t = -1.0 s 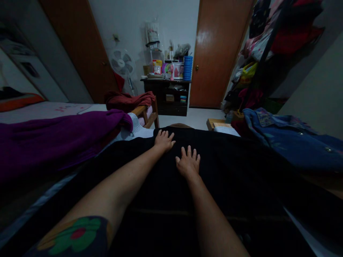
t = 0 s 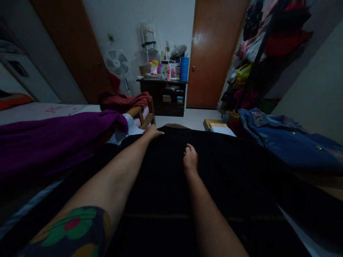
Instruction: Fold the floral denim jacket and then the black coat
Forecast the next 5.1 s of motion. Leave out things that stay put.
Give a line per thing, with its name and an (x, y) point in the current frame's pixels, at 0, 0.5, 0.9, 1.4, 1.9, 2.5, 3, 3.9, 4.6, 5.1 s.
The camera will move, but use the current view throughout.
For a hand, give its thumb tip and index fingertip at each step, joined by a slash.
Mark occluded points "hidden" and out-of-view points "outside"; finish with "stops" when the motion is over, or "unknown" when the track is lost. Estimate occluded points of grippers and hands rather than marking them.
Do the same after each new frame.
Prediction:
left hand: (164, 132)/(159, 128) (178, 159)/(185, 149) (180, 160)/(182, 156) (179, 145)/(175, 141) (176, 142)/(175, 141) (175, 145)/(170, 130) (179, 165)/(180, 141) (179, 148)/(176, 140) (168, 134)/(161, 123) (167, 132)/(164, 132)
right hand: (189, 147)/(186, 143) (192, 146)/(201, 139) (189, 153)/(191, 140) (190, 152)/(191, 141) (190, 152)/(192, 141) (184, 150)/(197, 142) (188, 141)/(191, 141) (179, 158)/(182, 148) (176, 157)/(179, 147) (172, 159)/(175, 149)

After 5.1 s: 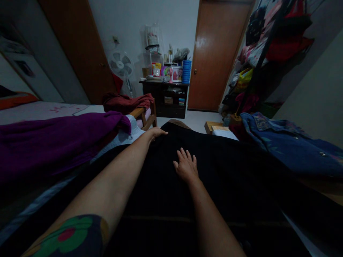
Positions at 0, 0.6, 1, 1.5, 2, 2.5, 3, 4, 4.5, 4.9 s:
left hand: (170, 134)/(167, 134) (183, 140)/(186, 136) (183, 143)/(181, 136) unknown
right hand: (174, 162)/(177, 151) (177, 160)/(178, 151) stops

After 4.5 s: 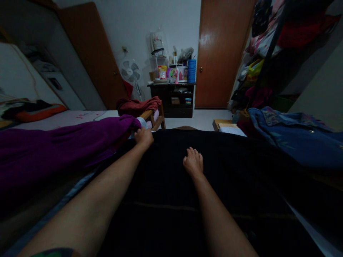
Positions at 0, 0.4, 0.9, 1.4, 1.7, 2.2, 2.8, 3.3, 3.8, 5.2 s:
left hand: (152, 138)/(151, 135) (161, 138)/(163, 134) (169, 142)/(165, 137) (175, 151)/(174, 146) (176, 163)/(173, 153) (164, 160)/(158, 152) (167, 186)/(161, 171) (158, 188)/(153, 173) (156, 188)/(155, 173) outside/(161, 224)
right hand: (186, 157)/(187, 150) (186, 158)/(187, 150) (186, 158)/(187, 150) (186, 158)/(186, 149) (179, 161)/(178, 152) (182, 157)/(188, 149) (188, 162)/(190, 153) (165, 197)/(171, 179) (199, 203)/(204, 186) (171, 249)/(178, 213)

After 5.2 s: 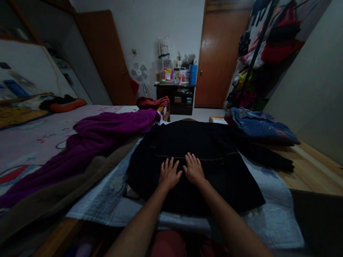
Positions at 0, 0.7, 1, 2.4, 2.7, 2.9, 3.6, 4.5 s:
left hand: (181, 171)/(178, 161) (180, 171)/(178, 161) (180, 171)/(178, 161) (184, 182)/(183, 171) (171, 176)/(168, 166) (166, 173)/(163, 163) (179, 177)/(179, 166) (185, 180)/(184, 170)
right hand: (185, 167)/(187, 156) (190, 168)/(195, 159) (198, 173)/(201, 163) unknown

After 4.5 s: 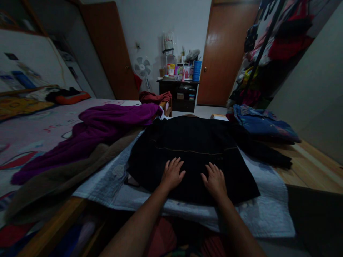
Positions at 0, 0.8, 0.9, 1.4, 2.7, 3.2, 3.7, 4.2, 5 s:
left hand: (184, 171)/(184, 162) (184, 171)/(184, 163) (184, 171)/(184, 163) (193, 181)/(193, 169) (181, 171)/(178, 160) (193, 175)/(190, 164) (192, 175)/(190, 164) stops
right hand: (203, 174)/(206, 166) (196, 176)/(197, 166) (195, 176)/(197, 166) unknown

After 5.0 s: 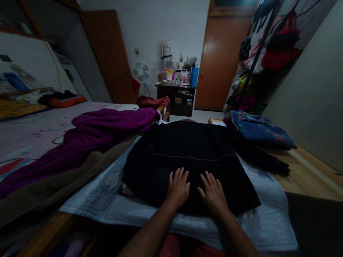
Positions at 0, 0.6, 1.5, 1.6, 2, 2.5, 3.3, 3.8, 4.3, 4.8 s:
black coat: (187, 157) (187, 157) (187, 157) (187, 157) (189, 155) (190, 155) (188, 156) (186, 156) (177, 157) (173, 158)
left hand: (188, 183)/(188, 172) (190, 172)/(188, 170) unknown
right hand: (199, 188)/(201, 176) (203, 185)/(202, 175) (237, 170)/(241, 165) (237, 170)/(241, 166) (252, 164)/(255, 159) (250, 157)/(254, 152) (234, 165)/(230, 158) (239, 177)/(239, 166) (214, 182)/(209, 164) (202, 197)/(197, 182)

